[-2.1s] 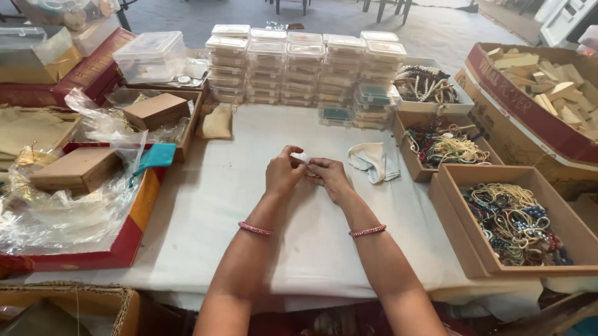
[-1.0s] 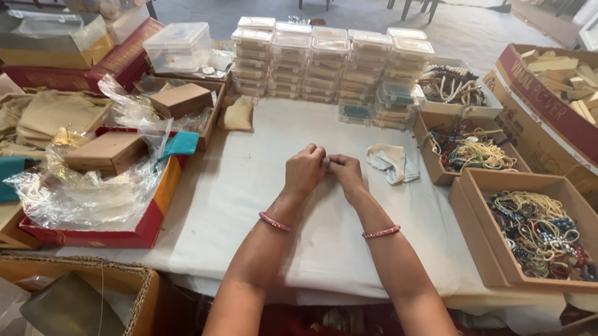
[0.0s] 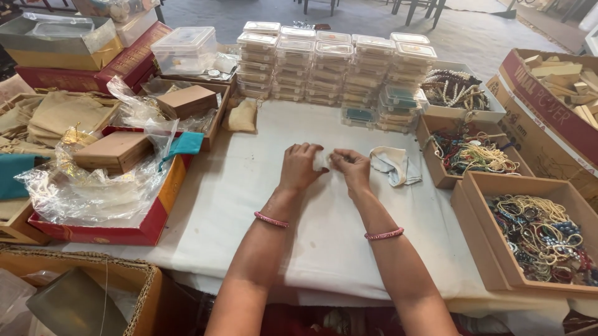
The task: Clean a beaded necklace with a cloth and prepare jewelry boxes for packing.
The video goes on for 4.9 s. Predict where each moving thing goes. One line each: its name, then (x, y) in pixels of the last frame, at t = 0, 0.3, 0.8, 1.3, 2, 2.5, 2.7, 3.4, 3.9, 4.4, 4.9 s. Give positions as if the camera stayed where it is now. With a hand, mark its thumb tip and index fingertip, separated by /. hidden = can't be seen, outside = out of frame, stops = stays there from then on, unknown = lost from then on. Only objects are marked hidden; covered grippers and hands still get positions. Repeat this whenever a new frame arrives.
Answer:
beaded necklace in small clear bag: (326, 161) (322, 161) (323, 164) (321, 162) (318, 159) (316, 158) (316, 158) (321, 161) (314, 158) (319, 159) (316, 166)
left hand: (329, 173)/(323, 150) (328, 173)/(317, 152) (329, 173)/(319, 156) (322, 167)/(319, 150) (336, 164)/(326, 150) (325, 165)/(320, 149) (327, 166)/(322, 148) (322, 167)/(322, 151) (320, 166)/(315, 134) (332, 164)/(315, 132) (319, 153)/(307, 137)
right hand: (334, 155)/(334, 150) (331, 151)/(331, 147) (319, 163)/(320, 156) (318, 160)/(318, 153) (346, 147)/(348, 141) (315, 169)/(314, 160) (323, 165)/(322, 150) (323, 163)/(325, 160) (318, 167)/(315, 163) (325, 159)/(324, 153) (333, 150)/(335, 143)

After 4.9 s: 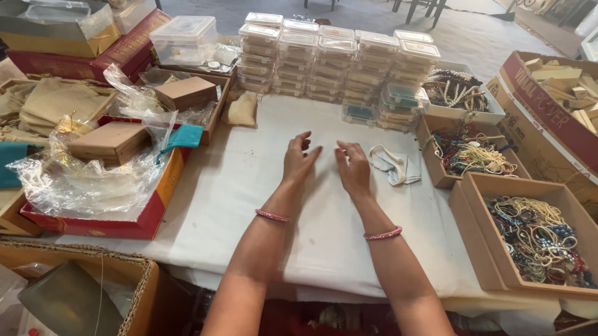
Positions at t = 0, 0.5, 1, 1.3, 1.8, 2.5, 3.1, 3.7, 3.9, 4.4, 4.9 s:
beaded necklace in small clear bag: (319, 164) (316, 171) (312, 171) (319, 171) (322, 171) (324, 170) (332, 161) (335, 148) (337, 151) (322, 163) (328, 156)
teal drawstring pouch: (11, 163) (11, 163) (11, 163) (11, 163) (15, 147) (46, 51) (295, 152) (302, 152) (303, 153) (309, 152) (313, 141)
left hand: (323, 151)/(310, 134) (312, 142)/(307, 137) (302, 140)/(298, 140) (253, 115)/(239, 107) (8, 156)/outside (64, 67)/(51, 66) (310, 160)/(300, 154) (315, 161)/(311, 162) (314, 161)/(310, 162) (309, 149)/(306, 149) (316, 150)/(314, 148)
right hand: (337, 148)/(339, 141) (310, 180)/(321, 151) (305, 179)/(314, 155) (309, 180)/(315, 158) (313, 179)/(318, 159) (315, 177)/(320, 158) (332, 164)/(336, 152) (344, 145)/(339, 143) (360, 139)/(343, 142) (317, 163)/(324, 161) (325, 154)/(333, 148)

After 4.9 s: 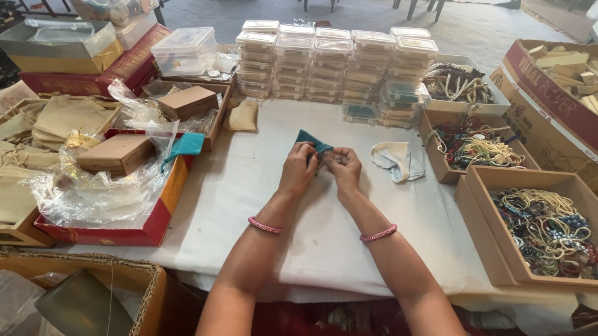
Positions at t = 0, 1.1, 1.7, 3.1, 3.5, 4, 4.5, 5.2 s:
teal drawstring pouch: (313, 145) (328, 154) (330, 166) (303, 160) (292, 135) (307, 154) stops
white cleaning cloth: (396, 161) (396, 161) (398, 158) (322, 160) (382, 146) (386, 161) stops
left hand: (316, 154)/(314, 152) (319, 162)/(315, 146) (311, 158)/(309, 155) (304, 160)/(298, 147) (305, 148)/(306, 133) (302, 156)/(297, 145) (312, 171)/(304, 159) (313, 164)/(314, 161)
right hand: (326, 158)/(334, 151) (337, 165)/(332, 143) (376, 162)/(393, 145) (327, 172)/(320, 172) (363, 155)/(361, 152) (323, 172)/(320, 167) (336, 168)/(334, 165) (323, 175)/(320, 172)

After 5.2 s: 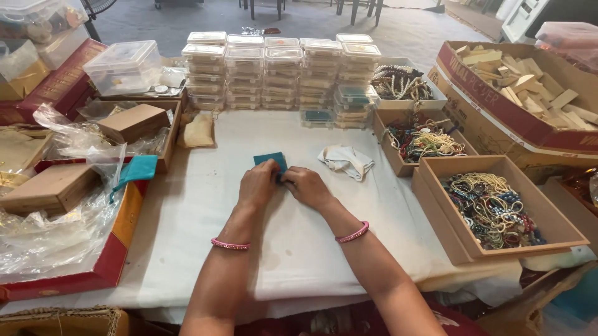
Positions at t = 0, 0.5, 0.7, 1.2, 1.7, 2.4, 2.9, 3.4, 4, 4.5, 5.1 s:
teal drawstring pouch: (272, 164) (272, 164) (270, 167) (270, 169) (277, 174) (279, 177) (283, 179) (287, 181) (278, 179) (286, 177) (294, 171)
left hand: (276, 173)/(276, 169) (276, 176)/(281, 166) (271, 175)/(277, 162) (264, 172)/(264, 168) (269, 180)/(268, 173) (274, 185)/(271, 175) (278, 179)/(270, 172) (280, 177)/(276, 168) (280, 173)/(272, 148) outside outside
right hand: (286, 183)/(283, 180) (288, 178)/(286, 169) (286, 179)/(286, 166) (284, 185)/(284, 171) (289, 181)/(288, 174) (290, 185)/(289, 177) (291, 183)/(288, 167) (282, 189)/(282, 156) (286, 180)/(281, 161) (289, 175)/(290, 159) (296, 166)/(300, 151)

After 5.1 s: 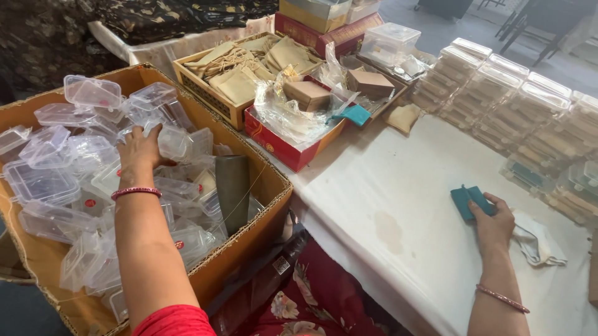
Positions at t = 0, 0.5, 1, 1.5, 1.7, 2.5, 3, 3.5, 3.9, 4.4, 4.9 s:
teal drawstring pouch: (472, 203) (528, 233) stops
white cleaning cloth: (534, 239) (534, 239) (530, 212) (503, 205) (530, 229) (501, 195) (470, 186) (510, 184) (511, 182) (486, 191) (496, 207)
small clear plastic box: (168, 142) (161, 139) (291, 149) (507, 166) (460, 176) (458, 193) (450, 189) (473, 167) (467, 175) (463, 177) (474, 186)
left hand: (177, 167)/(159, 124) (195, 154)/(195, 133) unknown
right hand: (470, 203)/(486, 195) (489, 204)/(498, 204) (527, 218)/(524, 205) (471, 213)/(466, 208) (497, 226)/(495, 223) (481, 206)/(480, 194) (452, 201)/(460, 199) (487, 191)/(494, 192) (484, 190)/(495, 187) (465, 197)/(471, 186) (476, 211)/(495, 192)

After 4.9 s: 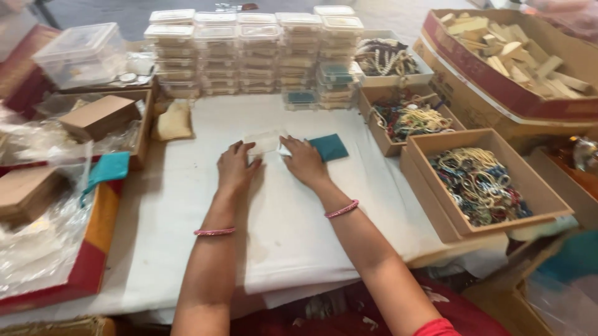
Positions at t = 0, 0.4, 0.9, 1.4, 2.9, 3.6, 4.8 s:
white cleaning cloth: (288, 149) (285, 159) (278, 149) (282, 150) (297, 134) (274, 138) (277, 153)
small clear plastic box: (264, 143) (254, 146) (255, 148) (253, 148) (256, 148) (257, 154) (254, 147)
left hand: (259, 159)/(251, 143) (243, 152)/(224, 132) (248, 160)/(247, 135) (247, 145)/(240, 133) (262, 167)/(237, 136) (258, 171)/(240, 122) (253, 167)/(234, 118)
right hand: (284, 156)/(282, 132) (283, 157)/(274, 151) (276, 143)/(276, 134) (279, 150)/(278, 135) (299, 130)/(305, 114) (271, 148)/(273, 131) (271, 155)/(262, 146)

